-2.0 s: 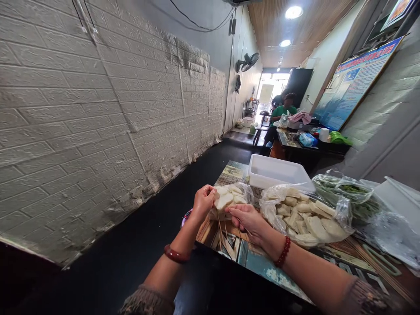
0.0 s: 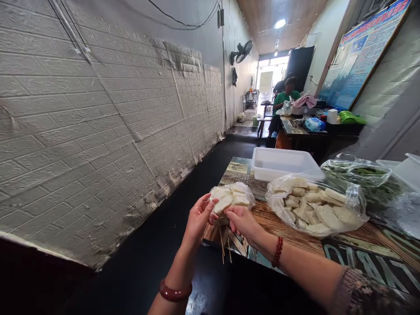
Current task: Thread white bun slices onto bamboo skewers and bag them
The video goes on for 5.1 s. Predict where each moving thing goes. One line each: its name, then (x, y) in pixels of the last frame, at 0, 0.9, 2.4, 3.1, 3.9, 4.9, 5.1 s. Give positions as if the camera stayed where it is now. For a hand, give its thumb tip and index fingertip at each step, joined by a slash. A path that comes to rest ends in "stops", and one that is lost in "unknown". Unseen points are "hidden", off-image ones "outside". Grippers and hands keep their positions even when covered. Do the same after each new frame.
skewer with two white bun slices: (222, 202) (224, 203) (252, 212) (256, 206) (250, 204) (257, 206) (257, 201)
clear plastic bag of skewered bun slices: (232, 199) (232, 200) (234, 207) (233, 206) (237, 205) (242, 205) (243, 204)
left hand: (215, 203)/(212, 194) (219, 210)/(216, 201) (233, 200)/(231, 191) (235, 190)/(235, 192) (239, 181)/(238, 187) (246, 181)/(244, 187) (247, 183)/(245, 189)
right hand: (224, 215)/(222, 223) (227, 219)/(225, 225) (262, 228)/(253, 232) (263, 219)/(253, 223) (252, 216)/(248, 223) (260, 219)/(251, 225) (257, 213)/(248, 219)

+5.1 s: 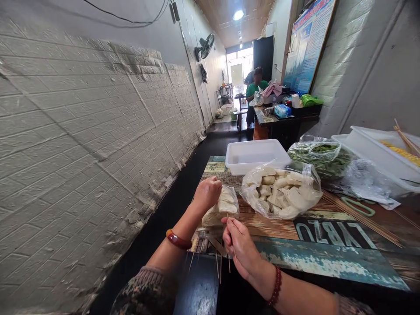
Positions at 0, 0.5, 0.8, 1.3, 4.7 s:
clear plastic bag of skewered bun slices: (219, 208) (217, 206) (215, 207) (215, 208) (220, 195)
left hand: (219, 185)/(219, 192) (225, 205)/(225, 200) (228, 212)/(231, 203) (231, 216)/(237, 210) (274, 206)/(263, 201)
right hand: (226, 218)/(221, 224) (232, 224)/(233, 226) (236, 201)/(234, 201) (230, 207)/(234, 215) (334, 197)/(335, 192)

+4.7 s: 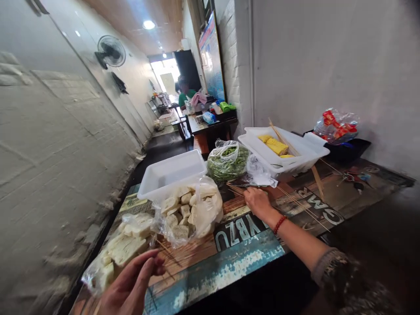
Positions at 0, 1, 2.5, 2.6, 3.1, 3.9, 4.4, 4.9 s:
bamboo skewer: hidden (244, 199) (246, 263) (245, 265) (242, 262) (224, 307) (212, 298) (208, 310)
white bun slice: hidden hidden hidden hidden (193, 210) (149, 273) (171, 291) (181, 299)
left hand: (158, 260)/(158, 251) (217, 255)/(216, 238) (194, 217)/(198, 218) (198, 215)/(201, 214) (204, 222)/(205, 215) (142, 278)/(148, 258) (177, 297)/(170, 257) (187, 311)/(178, 259)
right hand: (244, 199)/(245, 194) (247, 204)/(250, 205) (236, 221)/(240, 229) (234, 222)/(238, 229) (231, 225)/(234, 229) (211, 272)/(213, 269) (187, 288)/(190, 275) (183, 298)/(190, 293)

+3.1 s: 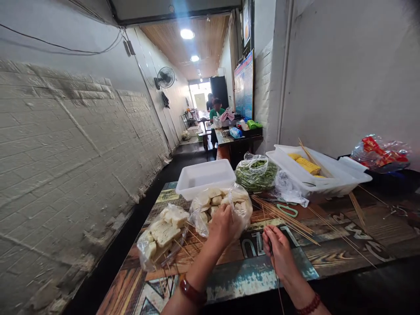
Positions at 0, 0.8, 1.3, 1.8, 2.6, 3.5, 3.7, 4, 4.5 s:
bamboo skewer: (274, 267) (262, 298) (247, 291) (245, 297) (243, 305) (233, 313) (234, 308) (231, 313) (231, 310)
white bun slice: (226, 208) (198, 248) (212, 271) (221, 281) (203, 259) (201, 261) stops
left hand: (236, 222)/(237, 215) (195, 249)/(194, 237) (216, 278)/(212, 241) (225, 293)/(220, 243) (199, 259)/(203, 252) (197, 257)/(206, 249) (197, 257)/(207, 249) (199, 258)/(207, 252) (199, 260)/(207, 253)
right hand: (264, 229)/(265, 234) (249, 262)/(248, 262) (223, 275)/(223, 266) (222, 279)/(226, 280) (236, 294)/(225, 271) outside/(215, 284) (232, 308)/(216, 283) (225, 312)/(213, 288) (226, 308)/(214, 285)

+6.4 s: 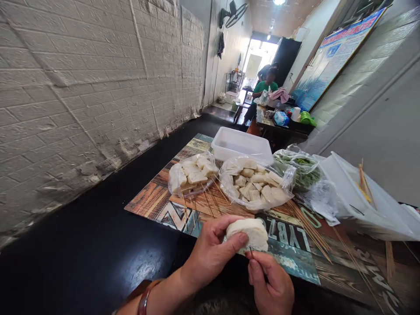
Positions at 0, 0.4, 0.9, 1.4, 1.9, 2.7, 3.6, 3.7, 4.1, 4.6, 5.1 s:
bamboo skewer: (255, 266) (253, 268) (252, 270) (249, 270) (250, 269) (265, 259) (265, 258) (265, 259) (265, 258) (266, 260) (265, 270)
white bun slice: (247, 235) (247, 238) (247, 242) (237, 238) (239, 231) (257, 222) (253, 223) (253, 223) (254, 222) (255, 223) (254, 229)
white bun slice: hidden hidden hidden hidden hidden hidden hidden hidden (246, 170) (244, 191) (237, 201)
left hand: (249, 236)/(252, 228) (248, 241)/(252, 233) (248, 245)/(253, 239) (238, 236)/(243, 224) (243, 225)/(247, 222) (247, 186)/(247, 186) (249, 185)/(248, 188) (248, 184)/(246, 188) (246, 174)/(249, 175) (248, 190)/(242, 185) (240, 199)/(233, 187)
right hand: (253, 261)/(245, 258) (251, 260)/(245, 260) (251, 260)/(245, 270) (244, 264)/(237, 265) (247, 257)/(238, 260) (260, 236)/(252, 236) (260, 237)/(250, 239) (260, 237)/(251, 239) (260, 237)/(251, 238) (260, 238)/(251, 238) (258, 247)/(249, 248)

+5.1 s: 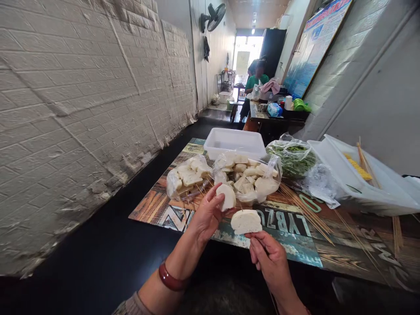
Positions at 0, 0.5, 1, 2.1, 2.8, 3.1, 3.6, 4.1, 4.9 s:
bamboo skewer: (259, 258) (252, 258) (248, 256) (249, 259) (249, 259) (249, 259) (248, 259) (250, 259) (250, 263)
white bun slice: (246, 221) (239, 222) (234, 220) (235, 222) (235, 223) (235, 223) (236, 221) (236, 222) (236, 229)
white bun slice: (226, 197) (225, 203) (227, 201) (224, 195) (224, 196) (224, 196) (229, 201) (229, 204) (230, 212)
left hand: (227, 195)/(222, 184) (224, 198)/(222, 190) (222, 195)/(221, 195) (219, 194)/(223, 191) (221, 194)/(224, 191) (220, 194)/(224, 191) (227, 200)/(229, 197) (222, 194)/(229, 195) (236, 210)/(239, 207)
right hand: (250, 237)/(244, 240) (243, 237)/(238, 240) (238, 233)/(233, 235) (240, 234)/(234, 237) (240, 235)/(234, 238) (240, 234)/(234, 240) (240, 233)/(234, 236) (241, 234)/(236, 239) (241, 239)/(240, 254)

